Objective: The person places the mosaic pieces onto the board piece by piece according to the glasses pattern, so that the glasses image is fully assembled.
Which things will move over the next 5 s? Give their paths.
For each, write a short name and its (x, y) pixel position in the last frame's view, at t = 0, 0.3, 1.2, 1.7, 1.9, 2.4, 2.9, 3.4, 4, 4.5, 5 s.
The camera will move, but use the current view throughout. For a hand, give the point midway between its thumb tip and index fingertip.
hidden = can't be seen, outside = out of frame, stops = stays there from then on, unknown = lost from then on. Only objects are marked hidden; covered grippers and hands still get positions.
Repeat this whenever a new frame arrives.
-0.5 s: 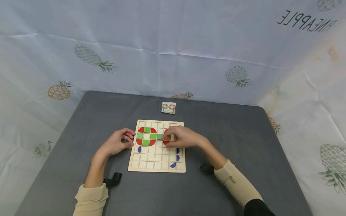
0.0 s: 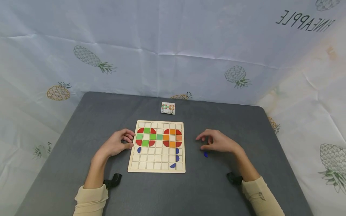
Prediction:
blue semicircle mosaic piece: hidden (211, 146) (210, 145) (196, 143) (185, 142) (155, 144) (141, 156) (137, 159) stops
right hand: (199, 146) (211, 149) (210, 148) (195, 146) (184, 146) (154, 147) (139, 157) (135, 159) (137, 158) (161, 153) (196, 152)

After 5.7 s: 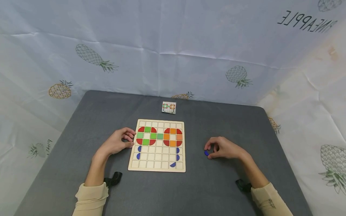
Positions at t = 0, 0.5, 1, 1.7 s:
blue semicircle mosaic piece: (207, 153) (206, 152) (187, 151) hidden
right hand: (208, 156) (206, 155) (187, 154) unknown

